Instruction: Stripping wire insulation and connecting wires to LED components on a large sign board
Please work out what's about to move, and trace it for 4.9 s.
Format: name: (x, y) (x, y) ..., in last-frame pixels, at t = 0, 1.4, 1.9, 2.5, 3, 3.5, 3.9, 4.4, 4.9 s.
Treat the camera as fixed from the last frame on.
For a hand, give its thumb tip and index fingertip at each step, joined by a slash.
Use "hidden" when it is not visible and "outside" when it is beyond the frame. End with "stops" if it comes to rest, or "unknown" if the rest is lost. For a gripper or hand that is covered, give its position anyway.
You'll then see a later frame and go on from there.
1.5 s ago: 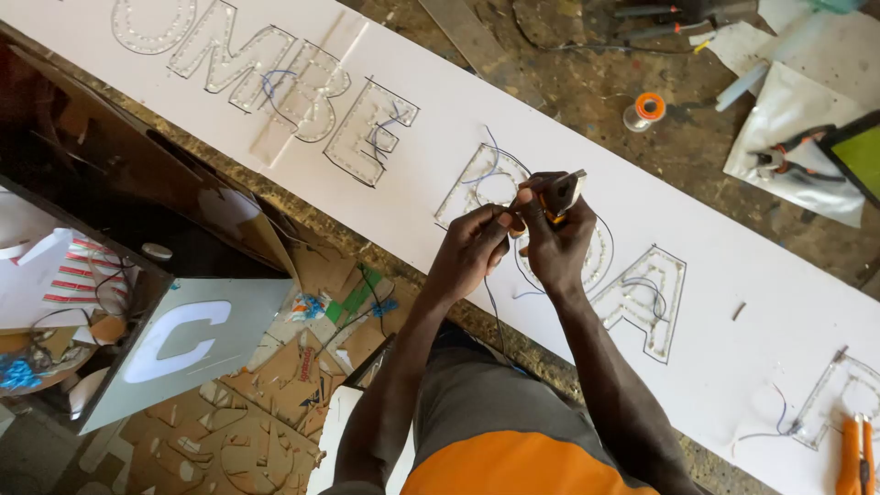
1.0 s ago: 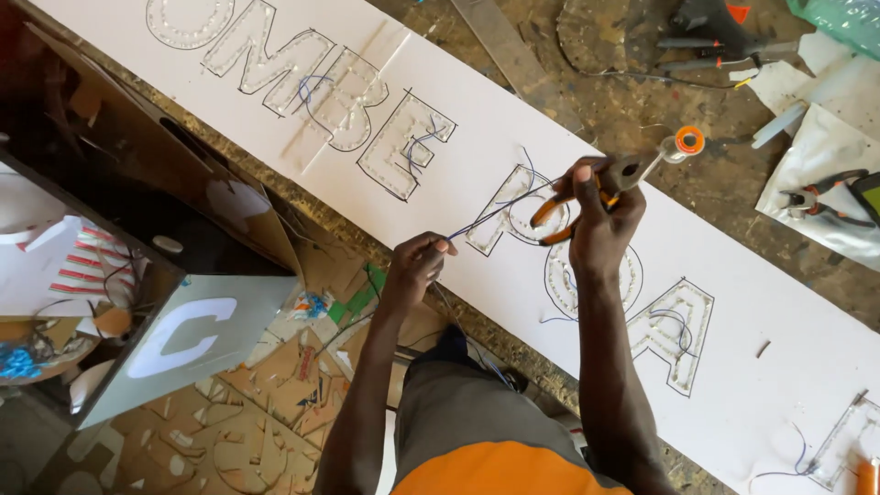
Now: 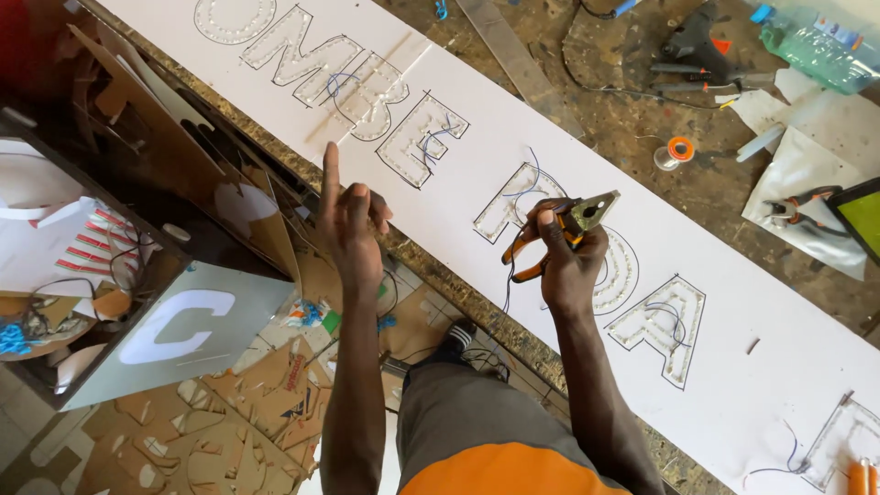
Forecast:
orange-handled combination pliers: (567, 224) (738, 312) (746, 333) (743, 323) (768, 379) (699, 361) (695, 347) (742, 380) (770, 399)
long blue and black wire: (510, 279) (634, 308) (642, 309) (606, 332) (635, 337) (651, 358) (647, 344) (710, 408) (751, 446)
left hand: (360, 188)/(330, 150) (622, 308)/(629, 317) (620, 314)/(634, 319) (629, 300)/(642, 293) (658, 287)/(669, 279) (694, 307)/(710, 305) (687, 305)/(702, 310) (765, 373)/(800, 326) (799, 405)/(826, 345)
right hand: (540, 209)/(537, 213) (707, 294)/(704, 296) (718, 326)/(713, 316) (722, 329)/(738, 310) (779, 388)/(759, 336) (682, 376)/(694, 342) (681, 360)/(688, 330) (729, 407)/(731, 363) (751, 410)/(762, 385)

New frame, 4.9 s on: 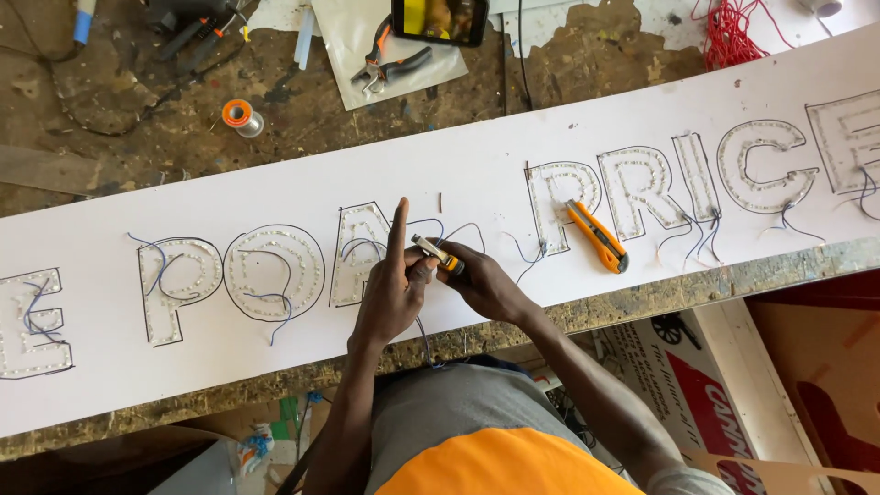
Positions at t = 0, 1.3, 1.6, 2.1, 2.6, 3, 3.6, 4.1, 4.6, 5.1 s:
orange-handled combination pliers: (440, 256) (445, 254) (444, 253) (441, 253) (439, 218) (442, 225) (447, 236) (489, 159) (488, 161) (492, 172)
long blue and black wire: (421, 327) (415, 319) (421, 315) (428, 310) (432, 300) (425, 303) (412, 296) (414, 216) (410, 208) (406, 214)
left hand: (430, 259)/(401, 199) (425, 259)/(436, 269) (430, 251)/(438, 262) (423, 257)/(426, 270) (429, 250)/(437, 260) (406, 240)/(417, 247) (425, 262)/(428, 272) (403, 233)/(416, 245) (394, 226)/(411, 232) (396, 225)/(403, 233)
right hand: (434, 278)/(428, 251) (434, 266)/(445, 265) (435, 257)/(440, 251) (439, 252)/(442, 244) (447, 233)/(443, 199) (459, 241)/(442, 205) (421, 256)/(422, 239) (460, 165)/(467, 153) (462, 163)/(469, 152) (465, 172)/(474, 160)

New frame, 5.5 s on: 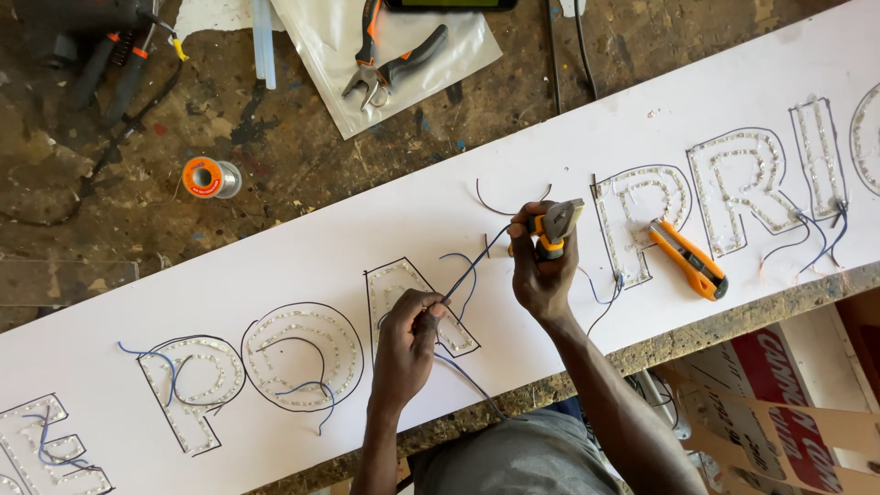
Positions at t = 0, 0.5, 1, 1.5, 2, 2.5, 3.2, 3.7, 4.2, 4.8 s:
orange-handled combination pliers: (554, 230) (552, 231) (550, 222) (507, 310) (492, 333) (476, 321) (468, 312) (456, 316) (461, 328) (457, 320)
long blue and black wire: (451, 293) (452, 301) (449, 362) (491, 388) (472, 388) (486, 411) (482, 411) (474, 402) (475, 405) (475, 415)
left hand: (435, 311)/(449, 306) (436, 316)/(450, 314) (431, 306)/(441, 302) (458, 304)/(460, 283) (376, 304)/(354, 298) (460, 333)/(445, 301) (452, 326)/(419, 276) (439, 319)/(445, 318) (440, 328)/(449, 338) (436, 342)/(450, 353)
right hand: (518, 225)/(530, 210) (514, 229)/(529, 214) (516, 230)/(525, 208) (506, 337)/(502, 294) (497, 363)/(485, 316) (479, 344)/(473, 301) (457, 326)/(465, 305) (455, 326)/(459, 308) (462, 338)/(459, 313) (457, 336)/(456, 302)

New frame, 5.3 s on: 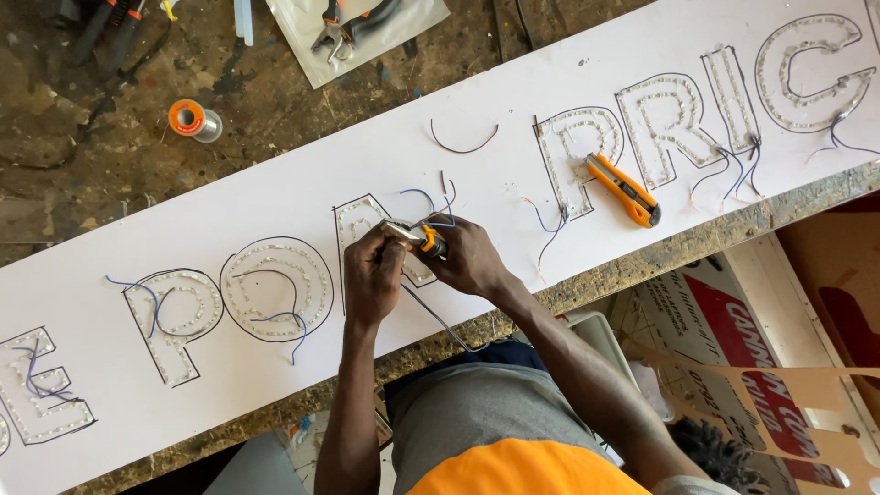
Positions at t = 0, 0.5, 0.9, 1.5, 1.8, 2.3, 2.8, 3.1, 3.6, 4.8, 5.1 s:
orange-handled combination pliers: (417, 237) (417, 235) (417, 236) (418, 239) (421, 239) (456, 241) (462, 235) (462, 236) (471, 242) (489, 222) (503, 249)
long blue and black wire: (433, 315) (433, 312) (433, 314) (432, 314) (431, 310) (453, 308) (459, 304) (459, 305) (453, 302) (466, 303) (471, 317)
short blue wire piece: hidden hidden hidden hidden hidden hidden hidden hidden (534, 222) (430, 101) (430, 101)
left hand: (396, 246)/(409, 254) (395, 244)/(407, 252) (394, 245)/(405, 254) (394, 247)/(407, 255) (401, 249)/(407, 260) (444, 255)/(439, 267) (454, 243)/(443, 250) (450, 246)/(434, 255) (445, 235)/(457, 241) (450, 238)/(447, 200) (466, 266)/(469, 231)
right hand: (412, 254)/(422, 239) (411, 252)/(420, 234) (413, 252)/(420, 233) (415, 252)/(421, 234) (424, 252)/(425, 239) (456, 227)/(458, 229) (455, 213)/(448, 192) (462, 217)/(453, 200) (464, 252)/(472, 248) (460, 256)/(462, 234) (468, 282)/(471, 252)

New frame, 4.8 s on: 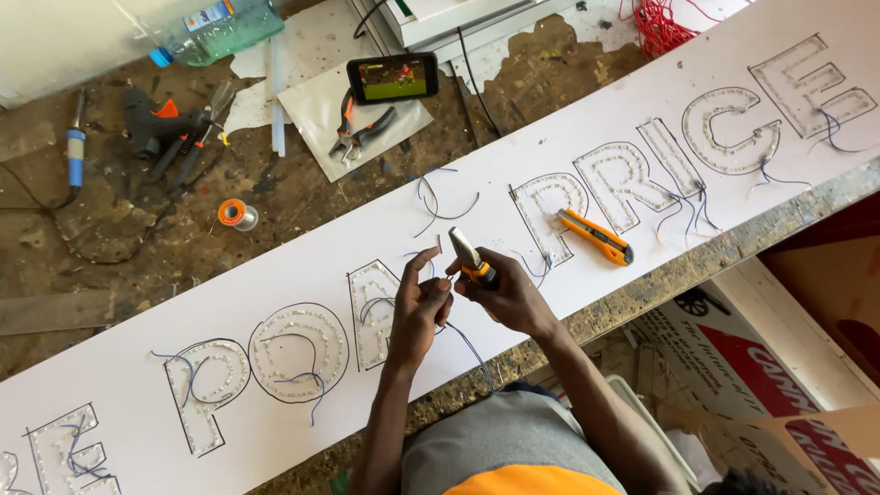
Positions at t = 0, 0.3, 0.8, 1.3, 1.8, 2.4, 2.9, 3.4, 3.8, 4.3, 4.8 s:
orange-handled combination pliers: (473, 263) (489, 285) (567, 245) (526, 213) (521, 212) (480, 278) (451, 289) (458, 290) stops
long blue and black wire: (463, 338) (469, 351) (493, 300) (478, 303) (456, 340) (475, 342) (468, 354) (469, 352) stops
left hand: (443, 281)/(438, 251) (460, 306)/(460, 277) (481, 313)/(492, 317) (470, 318)/(483, 315) (419, 299)/(423, 283) (454, 291)/(432, 258) (439, 300)/(422, 272) (443, 299)/(431, 279) (451, 293)/(457, 295) (453, 295)/(466, 302) (450, 295)/(459, 308)
right hand: (452, 293)/(452, 276) (462, 316)/(462, 291) (526, 254)/(545, 233) (490, 222)/(503, 202) (503, 230)/(497, 202) (486, 301)/(475, 277) (452, 303)/(448, 280) (455, 304)/(456, 290) (455, 305)/(459, 290) (457, 306)/(463, 293) (460, 301)/(455, 286)

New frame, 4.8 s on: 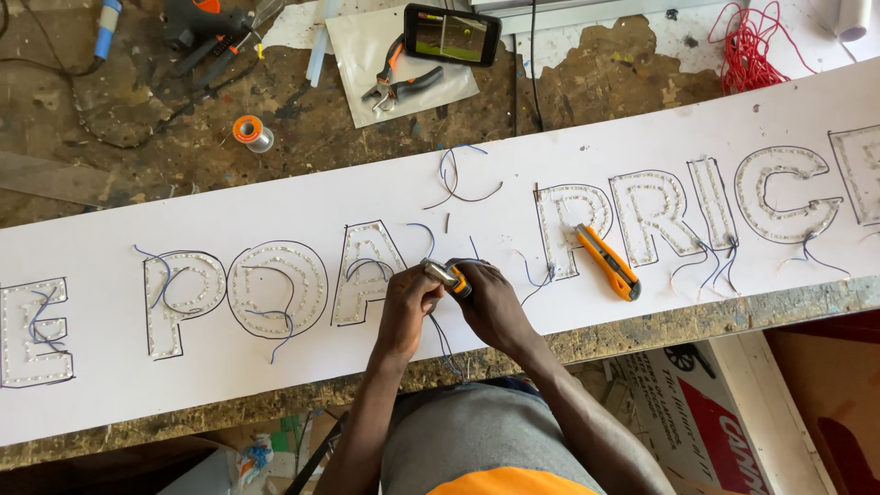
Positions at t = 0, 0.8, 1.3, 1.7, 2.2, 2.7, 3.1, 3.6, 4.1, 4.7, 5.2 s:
orange-handled combination pliers: (450, 278) (446, 278) (472, 268) (462, 247) (461, 263) (468, 267) (499, 268) (519, 240) (493, 252) (564, 211) (535, 225)
long blue and black wire: (440, 334) (432, 333) (410, 349) (412, 326) (422, 327) (431, 322) (433, 316) (439, 320) (442, 331) (468, 290) (443, 327)
short blue wire piece: hidden hidden (499, 240) (455, 200) (447, 235) (447, 235) (447, 235) hidden hidden hidden hidden
left hand: (440, 278)/(445, 294) (432, 280)/(432, 292) (398, 279)/(405, 288) (394, 264)/(407, 276) (431, 249)/(443, 254) (450, 255)/(461, 255) (435, 238)/(443, 234) (452, 256)/(464, 258) (464, 280)/(467, 252) (457, 298)/(474, 294) (436, 292)/(446, 281)
right hand: (449, 287)/(448, 270) (445, 291)/(447, 272) (473, 278)/(469, 264) (499, 258)/(462, 224) (507, 268)/(483, 260) (513, 269)/(490, 256) (524, 275)/(489, 247) (500, 259)/(492, 230) (464, 278)/(468, 246) (525, 217)/(544, 196) (513, 233)/(514, 209)

